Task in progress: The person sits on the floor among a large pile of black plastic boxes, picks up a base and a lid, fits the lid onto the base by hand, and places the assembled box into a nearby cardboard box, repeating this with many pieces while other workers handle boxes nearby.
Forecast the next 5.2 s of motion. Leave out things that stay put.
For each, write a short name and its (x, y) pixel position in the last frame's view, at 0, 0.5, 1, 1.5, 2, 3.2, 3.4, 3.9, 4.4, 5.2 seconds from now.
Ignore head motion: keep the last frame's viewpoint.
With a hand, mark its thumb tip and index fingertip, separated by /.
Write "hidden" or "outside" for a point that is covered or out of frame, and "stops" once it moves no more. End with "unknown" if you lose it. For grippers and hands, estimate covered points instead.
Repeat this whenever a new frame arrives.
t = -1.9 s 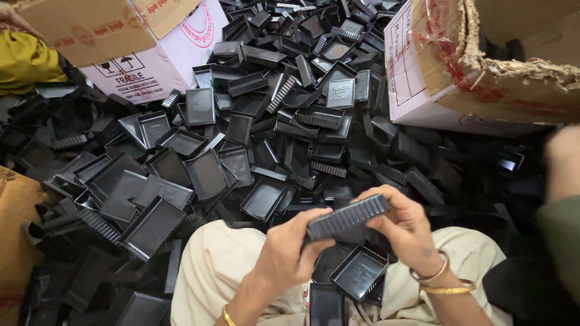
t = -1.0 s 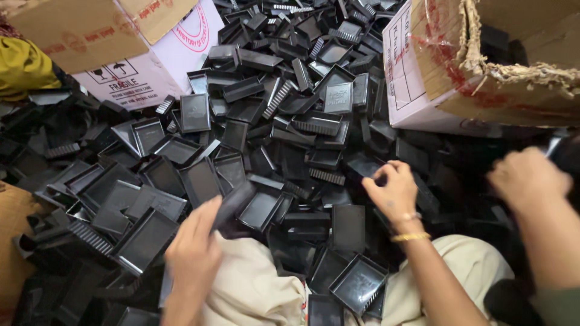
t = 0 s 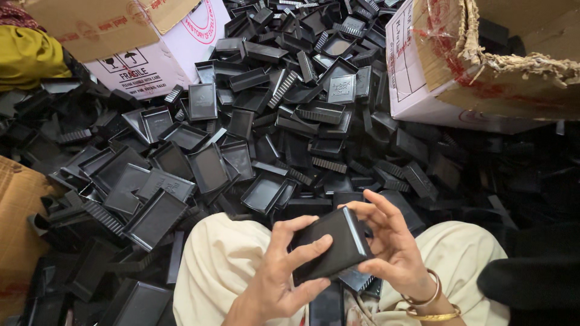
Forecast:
black plastic box half: (324, 246) (342, 227) hidden hidden hidden hidden hidden hidden hidden hidden
black plastic box half: (349, 237) (347, 222) hidden hidden hidden hidden hidden hidden hidden hidden
black plastic box half: (349, 200) (349, 200) (347, 209) (374, 210) (362, 224) (349, 218) (448, 78) hidden hidden hidden
black ribbed plastic box half: hidden hidden hidden (297, 189) (348, 221) (347, 211) (446, 73) hidden hidden hidden
black embossed plastic box half: hidden hidden hidden hidden hidden (400, 143) (400, 143) (391, 140) (402, 196) (346, 228)
glossy black plastic box half: (264, 194) (264, 194) (264, 194) (264, 194) (264, 194) (264, 194) (264, 194) (264, 194) (264, 186) (338, 211)
black ribbed plastic box half: (358, 278) (358, 278) (358, 278) (358, 278) (358, 278) (358, 278) (358, 278) (349, 286) (334, 291) (334, 291)
left hand: (328, 286)/(329, 239) (317, 245)/(305, 212) (288, 198)/(277, 183) (302, 206)/(301, 192) (359, 236)/(343, 216) (330, 231)/(324, 208) (332, 234)/(322, 204) (345, 295)/(345, 264) (261, 198)/(257, 190) (328, 237)/(317, 198)
right hand: (361, 266)/(368, 192) (372, 216)/(370, 197) (341, 211)/(360, 188) (397, 198)/(379, 180) (386, 206)/(358, 191) (366, 213)/(364, 195) (438, 119)/(461, 108) (378, 152)/(397, 127) (408, 202)/(417, 157) (355, 237)/(352, 193)

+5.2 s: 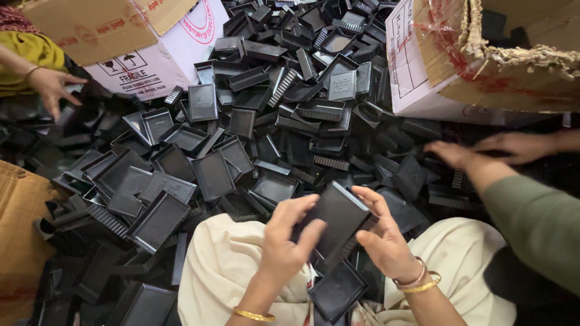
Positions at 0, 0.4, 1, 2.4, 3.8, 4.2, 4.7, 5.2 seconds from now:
black embossed plastic box half: (349, 226) (354, 210) (337, 225) hidden hidden hidden hidden hidden
black plastic box half: (274, 188) (274, 188) (274, 188) (311, 197) (502, 55) hidden hidden hidden
black plastic box half: hidden hidden hidden (350, 212) (507, 56) hidden hidden hidden
black ribbed plastic box half: (337, 291) (337, 291) (337, 291) (337, 291) (337, 291) (341, 297) (337, 250) (346, 248)
black plastic box half: (401, 210) (401, 210) (401, 210) (401, 210) (401, 210) (389, 204) (397, 233) (378, 254)
left hand: (330, 236)/(318, 197) (337, 251)/(320, 204) (332, 239)/(322, 206) (306, 204)/(298, 192) (323, 233)/(317, 212) (353, 269)/(336, 244) (333, 248)/(331, 228) (353, 283)/(341, 213)
right hand: (358, 235)/(354, 191) (350, 242)/(360, 190) (351, 232)/(352, 196) (347, 234)/(348, 189) (471, 83)/(503, 60) (376, 213)/(392, 190) (388, 236)/(388, 203) (399, 244)/(375, 206)

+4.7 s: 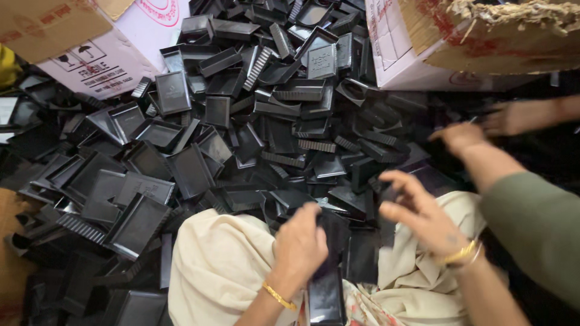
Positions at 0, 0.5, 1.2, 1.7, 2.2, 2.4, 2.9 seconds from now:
black ribbed plastic box half: (328, 234) (333, 233) (348, 208) hidden hidden hidden hidden
black plastic box half: (388, 210) (368, 235) (352, 214) hidden hidden hidden hidden
black plastic box half: hidden hidden hidden (348, 199) (343, 194) (365, 184) (385, 184)
left hand: (325, 231)/(322, 211) (345, 267)/(328, 197) (334, 240)/(324, 206) (348, 242)/(333, 215) (330, 228)/(323, 218) (328, 222)/(332, 211) (334, 224)/(336, 215)
right hand: (380, 214)/(377, 180) (389, 223)/(364, 185) (377, 213)/(372, 181) (390, 140)/(392, 129) (339, 209)/(343, 182) (358, 192)/(373, 152) (382, 201)/(389, 162)

